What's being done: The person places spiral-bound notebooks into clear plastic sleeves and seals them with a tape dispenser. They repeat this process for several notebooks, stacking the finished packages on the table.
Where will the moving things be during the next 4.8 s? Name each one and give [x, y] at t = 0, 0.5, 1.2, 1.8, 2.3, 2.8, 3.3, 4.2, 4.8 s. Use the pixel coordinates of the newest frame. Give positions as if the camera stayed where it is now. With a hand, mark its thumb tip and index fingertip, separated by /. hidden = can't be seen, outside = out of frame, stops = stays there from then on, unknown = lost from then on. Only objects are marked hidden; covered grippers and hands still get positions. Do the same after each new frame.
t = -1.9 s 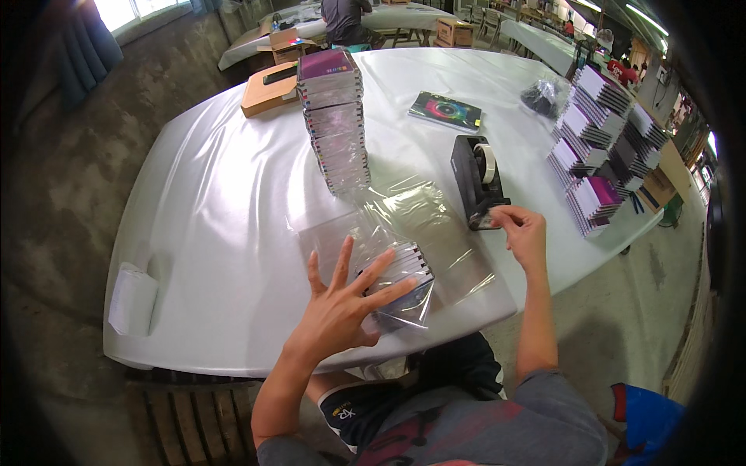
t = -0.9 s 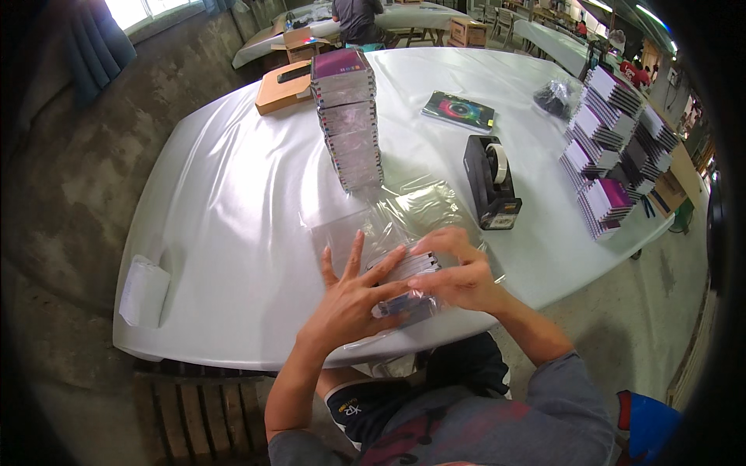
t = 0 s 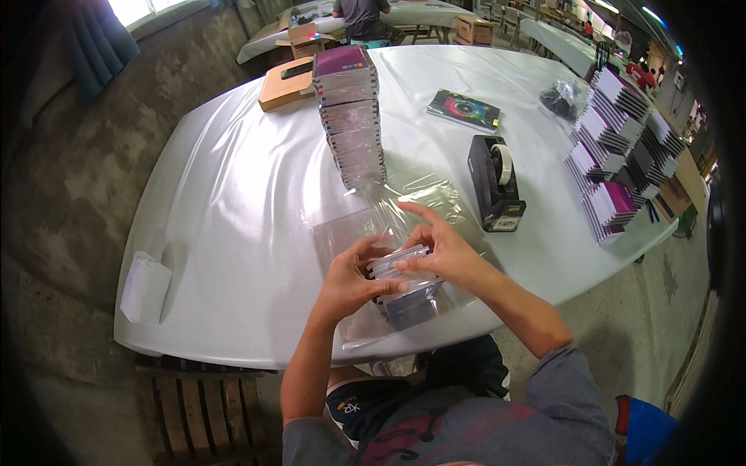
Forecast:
plastic-wrapped bundle of purple spiral notebooks: [403, 283] [405, 283] [406, 280] [409, 278] [409, 278] [404, 278] [408, 275] [404, 281] [433, 152]
left hand: [396, 261]/[392, 244] [390, 269]/[387, 245] [401, 302]/[409, 283] [403, 300]/[410, 282] [403, 304]/[412, 284] [403, 303]/[399, 269] [399, 303]/[410, 274] [403, 300]/[393, 257] [424, 170]/[430, 129]
right hand: [398, 268]/[399, 210] [404, 268]/[403, 256] [491, 230]/[491, 210] [522, 192]/[513, 196] [522, 231]/[518, 225] [441, 279]/[429, 299] [416, 286]/[403, 302] [409, 310]/[423, 305] [426, 310]/[428, 278]

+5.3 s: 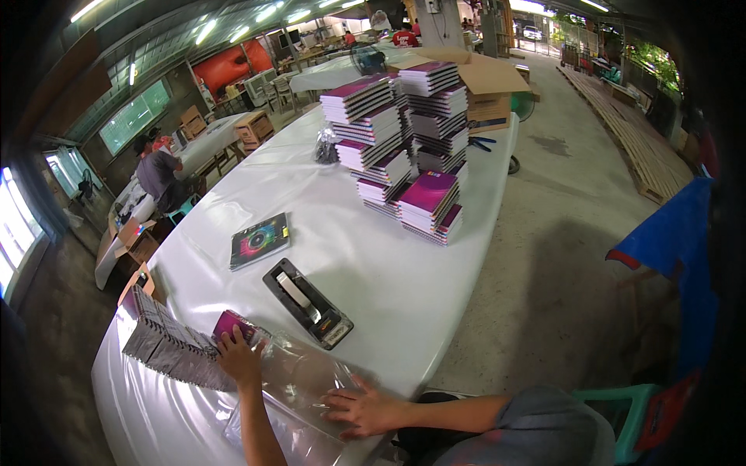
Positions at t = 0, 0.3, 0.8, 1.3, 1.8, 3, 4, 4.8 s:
stack of clear plastic sheets: [297, 396] [297, 396] [297, 413] [307, 415] [317, 423] stops
left hand: [258, 342]/[235, 327] [258, 343]/[236, 330] [290, 462]/[255, 457] [288, 462]/[267, 453] outside outside outside outside
right hand: [344, 437]/[327, 414] [345, 437]/[329, 414] [344, 380]/[337, 345] [354, 366]/[350, 352] [382, 368]/[370, 362] [371, 425]/[350, 404] [243, 357]/[221, 317] [260, 361]/[227, 329]

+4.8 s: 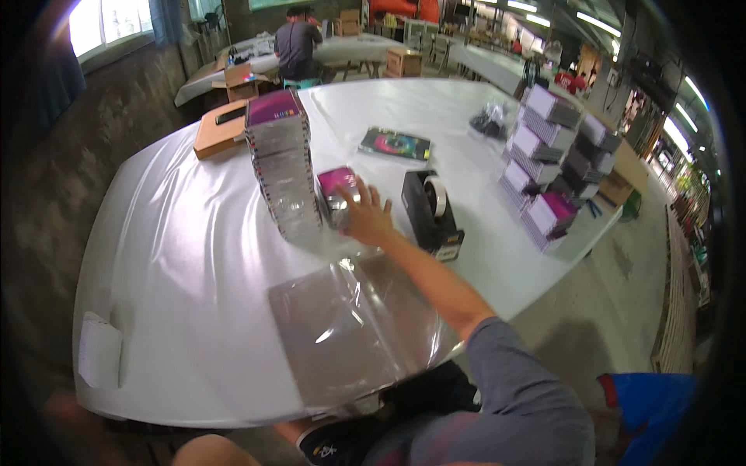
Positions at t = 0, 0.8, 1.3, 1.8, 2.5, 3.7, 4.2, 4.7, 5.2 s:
bundle of spiral notebooks with purple and blue covers: [551, 212] [551, 212] [551, 212] [549, 212] [570, 197] [378, 335] [392, 312] [398, 308] [381, 294]
left hand: [285, 364]/[245, 332] [427, 366]/[445, 344] [425, 368]/[448, 345] [415, 370]/[442, 346] [444, 366]/[450, 334] [390, 348]/[344, 322] [354, 365]/[301, 339] [323, 350]/[291, 316] [311, 354]/[287, 314]
right hand: [343, 239]/[337, 191] [465, 249]/[500, 222] [532, 243]/[551, 211] [531, 230]/[543, 205] [565, 213]/[587, 182] [373, 367]/[384, 313] [388, 315]/[381, 290] [394, 306]/[388, 293] [375, 292]/[367, 282]

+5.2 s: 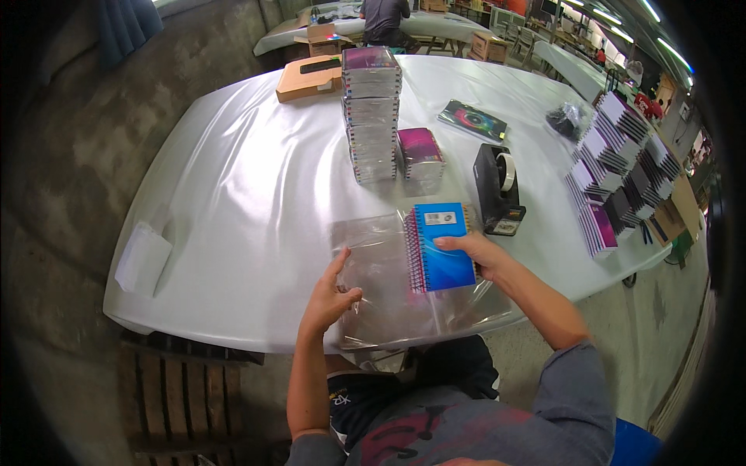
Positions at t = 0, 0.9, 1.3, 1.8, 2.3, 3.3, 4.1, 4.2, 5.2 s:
bundle of spiral notebooks with purple and blue covers: [441, 247] [418, 255] [413, 252] [412, 263] stops
clear plastic wrapping sheet: [414, 280] [420, 273] [418, 269] [425, 272] [426, 272] [428, 269] [419, 275] stops
left hand: [359, 291]/[347, 249] [402, 281]/[384, 223] [426, 280]/[400, 222] [398, 255]/[388, 217] [374, 201]/[367, 181] [420, 285]/[412, 255] [419, 285]/[423, 234] stops
right hand: [436, 243]/[429, 234] [404, 257]/[413, 254] [410, 260]/[429, 235] [414, 265]/[435, 226] [411, 268]/[428, 230] [457, 269]/[483, 229] [450, 331]/[440, 315] [446, 345]/[434, 335] [439, 225]/[397, 208]

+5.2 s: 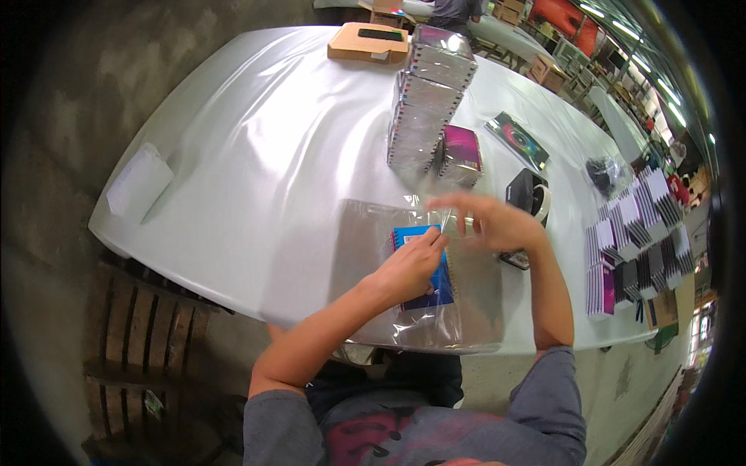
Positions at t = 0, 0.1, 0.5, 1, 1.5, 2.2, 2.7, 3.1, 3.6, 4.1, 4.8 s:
left hand: [425, 289]/[446, 243] [425, 294]/[447, 252] [430, 298]/[413, 245] [441, 305]/[430, 243] [443, 299]/[422, 236] [419, 279]/[420, 241] [417, 277]/[421, 240] [419, 277]/[421, 241] [418, 278]/[420, 244] [421, 279]/[423, 239] [428, 284]/[421, 230]
right hand: [466, 239]/[431, 207] [464, 275]/[422, 239] [445, 274]/[442, 265] [438, 274]/[434, 263] [432, 276]/[409, 233] [435, 355]/[416, 294] [538, 236]/[534, 242] [549, 241]/[544, 241] [545, 262]/[550, 264] [432, 262]/[429, 195] outside/[593, 447]

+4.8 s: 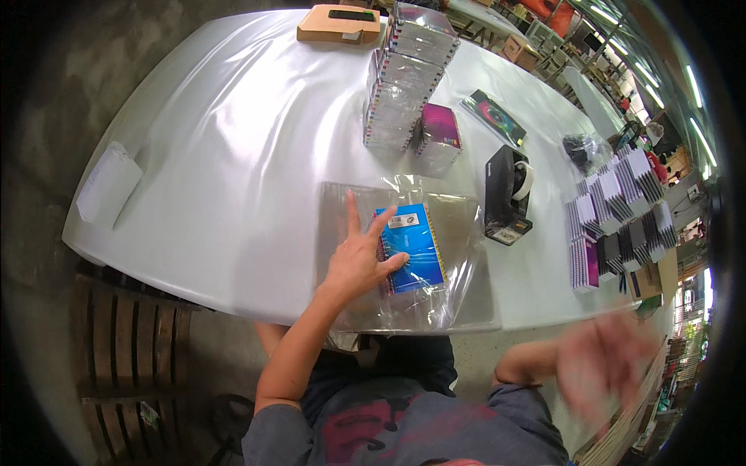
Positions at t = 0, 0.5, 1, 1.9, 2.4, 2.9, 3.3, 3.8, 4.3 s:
clear plastic wrapping sheet: [411, 254] [401, 248] [401, 248] [399, 245] [396, 246] [401, 248] [403, 253] [404, 244] [416, 247]
left hand: [403, 262]/[389, 207] [392, 257]/[329, 197] [383, 259]/[323, 202] [402, 259]/[354, 227] [409, 272]/[354, 220] [388, 269]/[385, 234] [385, 286]/[416, 262] [406, 218]/[418, 212] [370, 266]/[374, 225]

